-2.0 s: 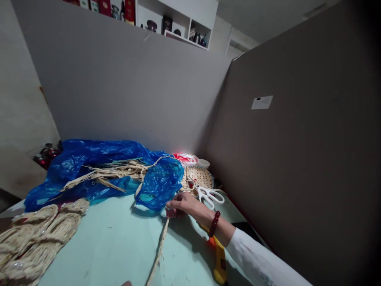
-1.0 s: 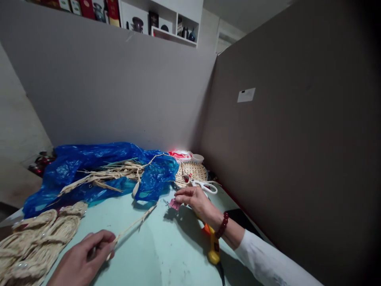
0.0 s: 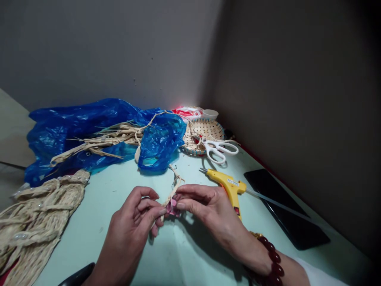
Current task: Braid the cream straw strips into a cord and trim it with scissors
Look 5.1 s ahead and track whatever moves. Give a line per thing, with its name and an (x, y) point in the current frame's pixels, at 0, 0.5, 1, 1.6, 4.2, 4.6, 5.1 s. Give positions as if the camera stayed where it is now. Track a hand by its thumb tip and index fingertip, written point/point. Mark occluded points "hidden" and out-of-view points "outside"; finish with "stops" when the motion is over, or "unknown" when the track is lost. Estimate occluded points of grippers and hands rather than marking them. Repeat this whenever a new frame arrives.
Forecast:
braided cream straw cord: (170, 199) (172, 199) (173, 197) (170, 194) (180, 182) (176, 184) (182, 192)
pink binder clip: (172, 208) (174, 209) (175, 212) (169, 208) hidden (151, 210) (152, 228)
left hand: (164, 202)/(156, 201) (167, 205)/(164, 198) (171, 213)/(171, 192) (166, 208)/(167, 197) unknown
right hand: (175, 202)/(172, 203) (175, 204)/(172, 209) (174, 205)/(173, 206) (170, 209)/(169, 201) (189, 195)/(193, 196) (215, 180)/(216, 188) (184, 239)/(198, 259)

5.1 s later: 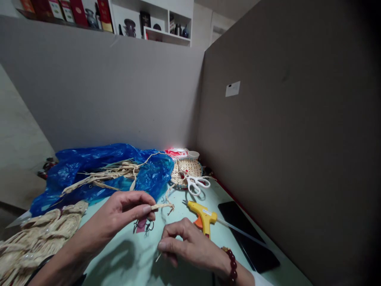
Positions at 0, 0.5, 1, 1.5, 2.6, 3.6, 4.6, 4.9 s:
braided cream straw cord: (160, 207) (157, 209) (165, 216) (171, 214) (166, 207) (138, 175) (149, 180) (153, 181)
pink binder clip: (141, 226) (133, 223) (138, 235) (148, 242) (160, 245) (134, 203) (145, 205) (147, 209)
white-handled scissors: (192, 180) (192, 180) (192, 180) (192, 180) (192, 180) (196, 179) (180, 197) (181, 198)
left hand: (155, 206)/(156, 214) (153, 205)/(152, 211) (158, 218)/(157, 228) (167, 219)/(166, 232) (171, 214)/(167, 219) (141, 179)/(142, 179) (148, 187)/(150, 180) (152, 191)/(154, 186)
right hand: (159, 244)/(167, 262) outside (177, 223)/(163, 216) (171, 216)/(169, 226) (173, 216)/(173, 219) (203, 182)/(202, 180) (195, 209)/(188, 184) (198, 208)/(191, 182)

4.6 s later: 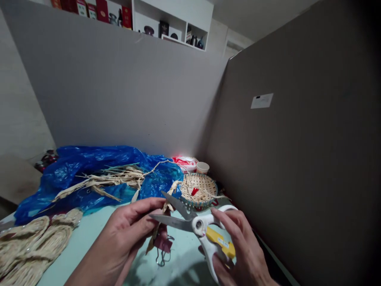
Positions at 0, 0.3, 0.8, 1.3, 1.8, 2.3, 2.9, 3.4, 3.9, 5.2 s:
braided cream straw cord: (168, 203) (175, 205) (180, 211) (176, 209) (174, 209) (168, 205) (172, 212) (173, 211) (181, 213) (197, 233)
pink binder clip: (163, 242) (168, 252) (170, 259) (164, 259) (165, 255) (159, 251) (164, 265) (171, 266) outside hidden
white-handled scissors: (200, 226) (203, 228) (202, 229) (198, 224) (197, 222) (208, 213) (204, 219) (202, 232) (203, 233) (221, 200)
left hand: (169, 215)/(168, 202) (175, 223)/(175, 213) (180, 226)/(178, 245) (176, 220)/(172, 244) (180, 222)/(179, 230) (172, 209)/(172, 211) (171, 213)/(174, 223) (179, 218)/(170, 214) (182, 232)/(173, 222) (192, 248)/(195, 242)
right hand: (219, 245)/(215, 211) (222, 243)/(220, 211) (221, 247)/(216, 216) (217, 240)/(208, 214) (214, 240)/(205, 216) (221, 234)/(213, 210) (216, 240)/(208, 215) (221, 247)/(212, 218) (216, 244)/(216, 217) (210, 227)/(205, 210)

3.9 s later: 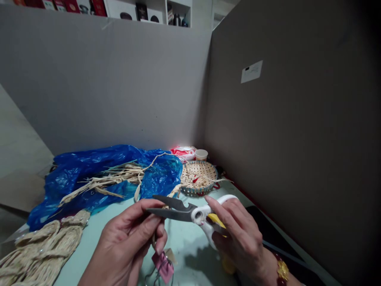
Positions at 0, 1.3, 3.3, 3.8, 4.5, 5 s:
braided cream straw cord: (170, 199) (191, 215) (162, 189) (163, 188) (167, 186) (165, 185)
white-handled scissors: (199, 215) (214, 181) (199, 216) (200, 212) (202, 211) (196, 208)
left hand: (171, 216)/(163, 208) (186, 230)/(189, 224) (161, 203)/(157, 197) (165, 208)/(158, 201) (165, 210)/(164, 206) (166, 204)/(166, 200)
right hand: (214, 223)/(209, 198) (202, 209)/(200, 193) (222, 227)/(207, 199) (221, 221)/(211, 195) (222, 219)/(212, 194) (219, 218)/(203, 200)

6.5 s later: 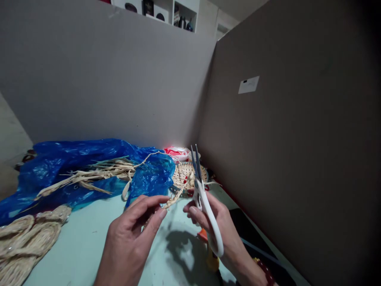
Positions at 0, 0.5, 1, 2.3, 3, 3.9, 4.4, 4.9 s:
braided cream straw cord: (172, 202) (176, 206) (164, 194) (161, 185) (163, 193) (177, 210) (178, 207) (176, 210)
white-handled scissors: (199, 188) (197, 170) (194, 182) (185, 197) (197, 181) (195, 180) (201, 176) (205, 178)
left hand: (169, 208)/(169, 204) (174, 212)/(168, 208) (160, 204)/(156, 201) (149, 202)/(150, 196) (157, 200)/(156, 200) (176, 211)/(175, 227) (175, 209)/(169, 213) (172, 215)/(172, 217)
right hand: (187, 208)/(188, 198) (183, 196)/(185, 190) (188, 201)/(187, 183) (204, 207)/(186, 186) (185, 199)/(186, 187) (179, 214)/(185, 193) (183, 205)/(190, 196) (185, 207)/(189, 194)

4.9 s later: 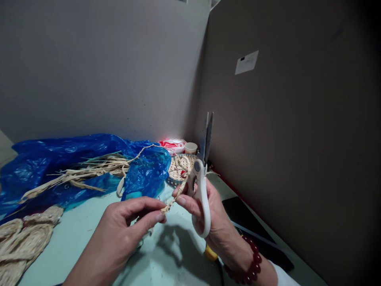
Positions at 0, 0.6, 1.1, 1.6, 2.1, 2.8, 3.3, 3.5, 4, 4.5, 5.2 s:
braided cream straw cord: (170, 205) (171, 205) (174, 204) (146, 181) (144, 180) (145, 180) (144, 185) (145, 189) (152, 187) (156, 185) (147, 184)
pink binder clip: hidden hidden (152, 247) (130, 242) (115, 245) (116, 244) (120, 242) (122, 241) (125, 238) (126, 240) (124, 243)
white-handled scissors: (199, 168) (198, 168) (201, 164) (178, 192) (178, 196) (181, 194) (190, 184) (186, 189) (184, 191) stops
left hand: (166, 210)/(166, 212) (172, 209)/(168, 222) (170, 210)/(171, 213) (141, 195)/(142, 187) (138, 199)/(136, 188) (141, 194)/(139, 193) (140, 196)/(139, 193) (141, 198)/(138, 195) (149, 202)/(145, 191) (153, 203)/(148, 192) (143, 197)/(142, 182)
right hand: (178, 201)/(184, 187) (177, 201)/(183, 183) (180, 195)/(183, 184) (180, 206)/(177, 185) (191, 204)/(184, 179) (194, 197)/(185, 181) (188, 193)/(185, 183) (192, 195)/(186, 177) (194, 195)/(186, 176) (195, 197)/(185, 178) (194, 196)/(183, 181)

